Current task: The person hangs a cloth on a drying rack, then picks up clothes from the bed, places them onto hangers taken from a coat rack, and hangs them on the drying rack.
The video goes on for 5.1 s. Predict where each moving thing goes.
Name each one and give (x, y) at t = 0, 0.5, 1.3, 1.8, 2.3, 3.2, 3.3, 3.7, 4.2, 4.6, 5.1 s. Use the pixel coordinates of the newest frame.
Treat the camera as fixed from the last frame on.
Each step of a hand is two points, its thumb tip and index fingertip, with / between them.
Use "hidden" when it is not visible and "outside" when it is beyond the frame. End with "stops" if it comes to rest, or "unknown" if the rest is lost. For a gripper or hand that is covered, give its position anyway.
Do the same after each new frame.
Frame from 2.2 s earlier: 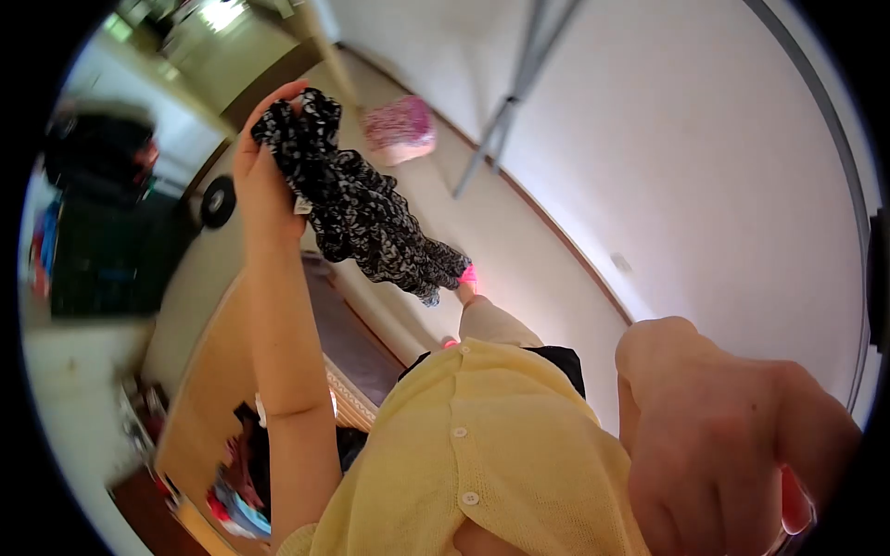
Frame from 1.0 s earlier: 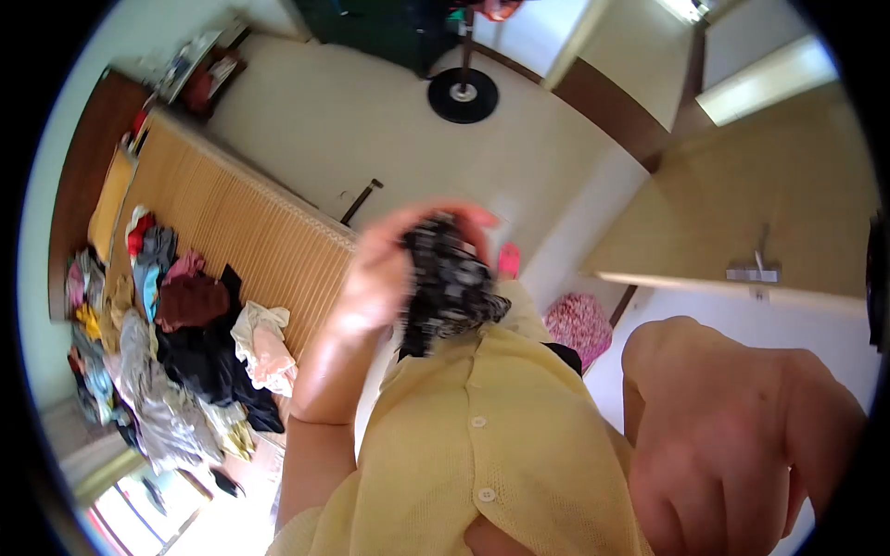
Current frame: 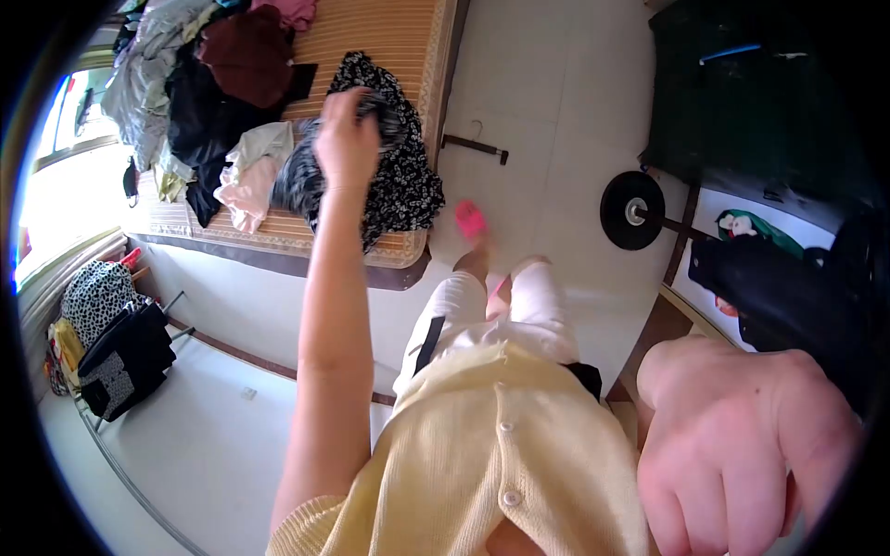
black floral dress: (375, 160) (365, 157) (349, 171) (368, 139) (339, 178) (748, 267) (744, 290) (689, 167) (206, 211) (306, 171) (330, 182)
dark wooden clip hanger: (474, 145) (474, 145) (483, 134) (517, 114) (336, 42) stops
left hand: (360, 118)/(361, 92) (432, 138)/(432, 105) (435, 140)/(432, 122) (403, 134)/(409, 127) (241, 286)/(263, 282) (870, 258)/(868, 258) (867, 263)/(856, 274) unknown
right hand: (707, 549)/(669, 551) (524, 79)/(520, 88) (503, 153)/(508, 147) (536, 146)/(537, 137) (391, 71)/(405, 69) unknown

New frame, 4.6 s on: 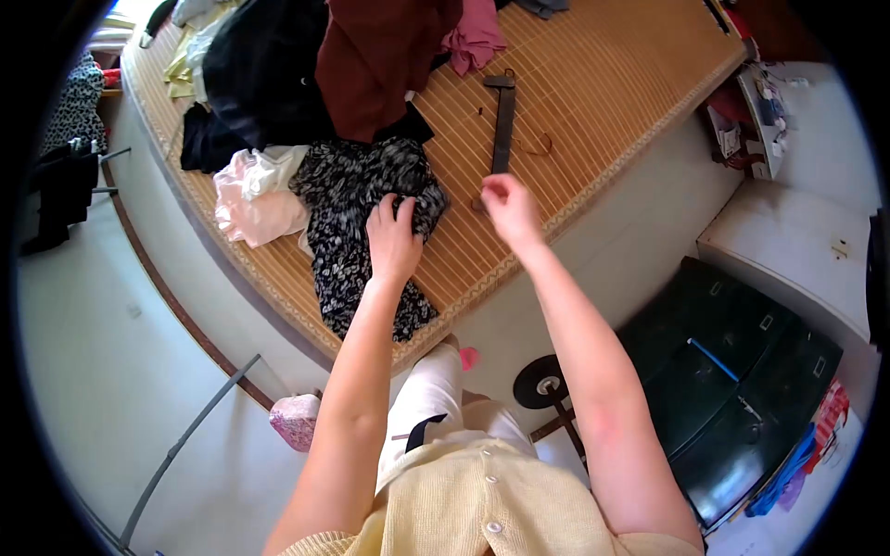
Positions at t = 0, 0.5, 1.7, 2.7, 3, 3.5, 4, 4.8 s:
black floral dress: (355, 222) (359, 214) (382, 236) stops
dark wooden clip hanger: (503, 132) (503, 132) (503, 132) (503, 132) (503, 132) (503, 132) (503, 135) (630, 328)
small dark clip piece: (480, 110) (477, 112) (548, 299) (556, 346) (561, 339) hidden hidden hidden
left hand: (411, 235)/(409, 201) (423, 241)/(414, 199) (472, 296)/(478, 273) (544, 342)/(552, 331) (551, 333)/(559, 329) (498, 240)/(502, 234) (512, 176)/(496, 162) (574, 370)/(596, 376)
right hand: (483, 193)/(485, 183) (476, 116)/(485, 118) (551, 300)/(542, 296) (569, 342)/(560, 347) (571, 335)/(565, 341) (567, 290)/(562, 285) (562, 285)/(557, 280) (748, 314)/(726, 295)

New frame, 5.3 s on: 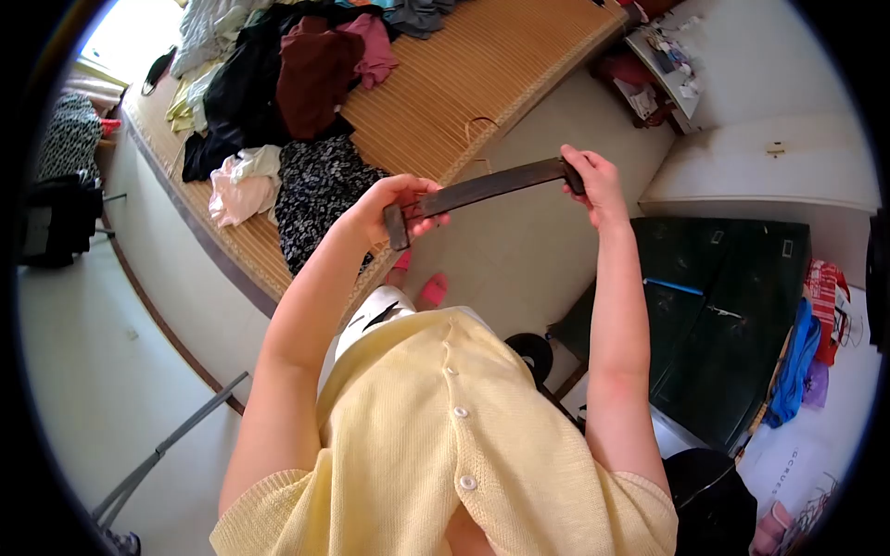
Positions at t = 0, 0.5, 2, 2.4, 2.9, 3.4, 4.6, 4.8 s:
black floral dress: (320, 195) (320, 195) (320, 195) (320, 195) (320, 195) (320, 195) (334, 189) (333, 224)
dark wooden clip hanger: (489, 185) (488, 172) (469, 173) (443, 152) (453, 149) (459, 161) (413, 119) (413, 119)
left hand: (417, 181)/(438, 196) (387, 167)/(417, 181) (393, 193)/(398, 175) (373, 173)/(387, 172) (385, 166)/(398, 170) (399, 174)/(410, 175) (313, 144)/(314, 133) (314, 154)/(323, 140)
right hand: (569, 148)/(568, 161) (573, 153)/(570, 162) (548, 160)/(549, 134) (510, 138)/(518, 128) (464, 128)/(465, 123) (470, 153)/(469, 151) (432, 238)/(426, 233) (444, 287)/(442, 272)

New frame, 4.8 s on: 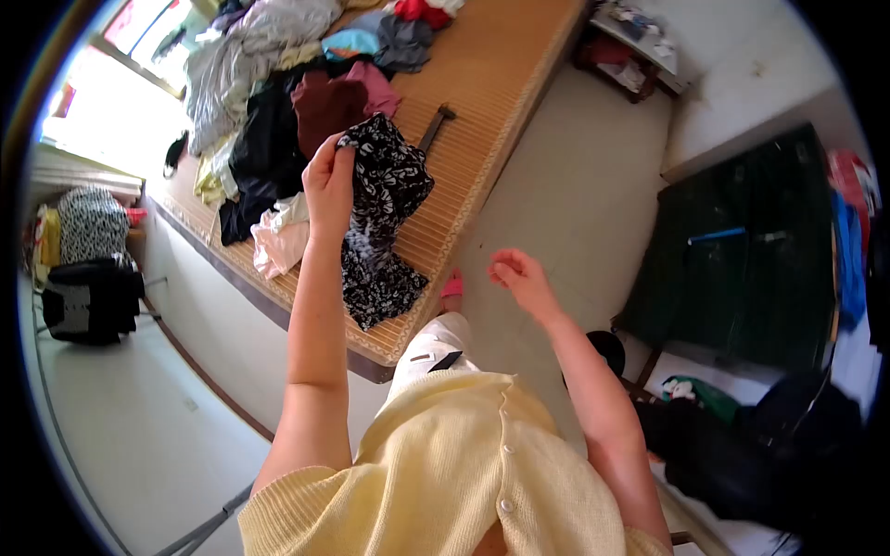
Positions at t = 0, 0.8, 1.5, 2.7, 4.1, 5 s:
black floral dress: (380, 215) (677, 543) (732, 468) (807, 486) (699, 452) (660, 459)
left hand: (351, 148)/(357, 137) (772, 485)/(792, 430) (800, 310)/(808, 278) unknown

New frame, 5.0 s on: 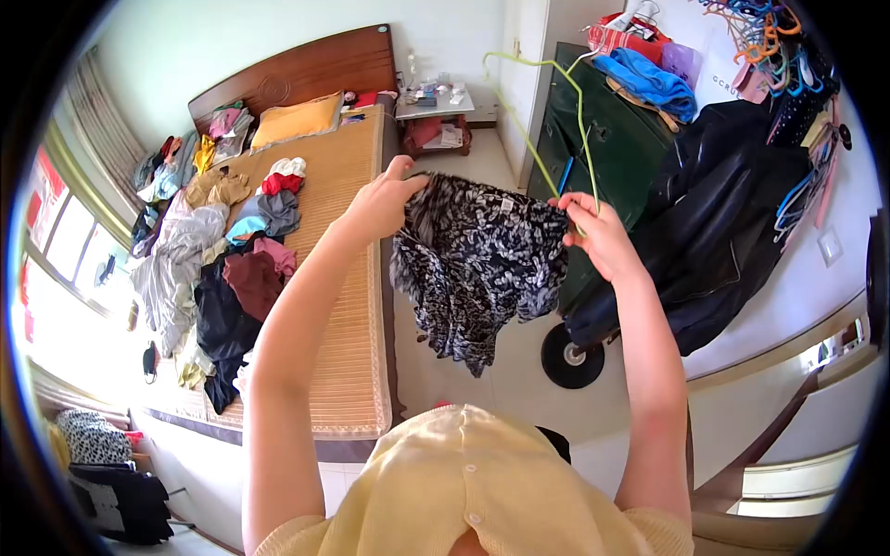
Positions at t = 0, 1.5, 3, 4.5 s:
black floral dress: (476, 264) (490, 224) (465, 237) (491, 257)
lime green hanger: (549, 125) (535, 186) (495, 174) (490, 178)
left hand: (394, 206)/(421, 183) (525, 122)/(492, 125) (459, 110)/(427, 130) (477, 150)/(444, 169)
right hand: (569, 204)/(560, 207) (575, 268)/(548, 266) (565, 234)/(572, 226) (553, 207)/(553, 203)

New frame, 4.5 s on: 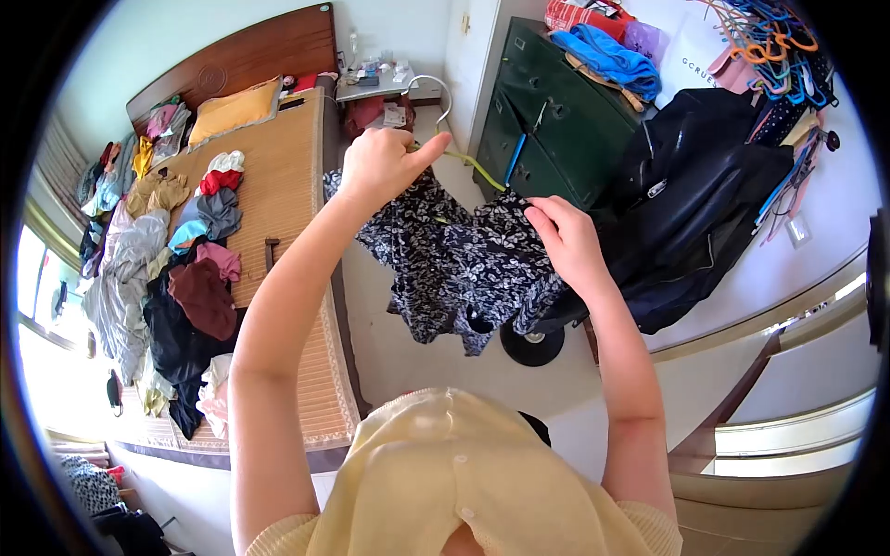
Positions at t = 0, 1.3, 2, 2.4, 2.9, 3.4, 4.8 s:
black floral dress: (466, 264) (465, 236) (456, 252) (576, 326) (576, 282) (581, 304) (533, 312)
lime green hanger: (462, 174) (484, 99) (414, 118) (440, 332) (561, 278) (593, 309) (653, 358)
left hand: (447, 142)/(405, 163) (363, 121)/(352, 84) (318, 144)/(311, 132) (277, 460)/(243, 444) (565, 534)/outside (650, 492)/(634, 497) (701, 441)/(688, 476)
right hand: (535, 207)/(534, 201) (607, 145)/(611, 137) (641, 178)/(634, 142) (638, 184)/(617, 180) (540, 102)/(520, 109) (530, 118)/(500, 123) (436, 125)/(401, 144)

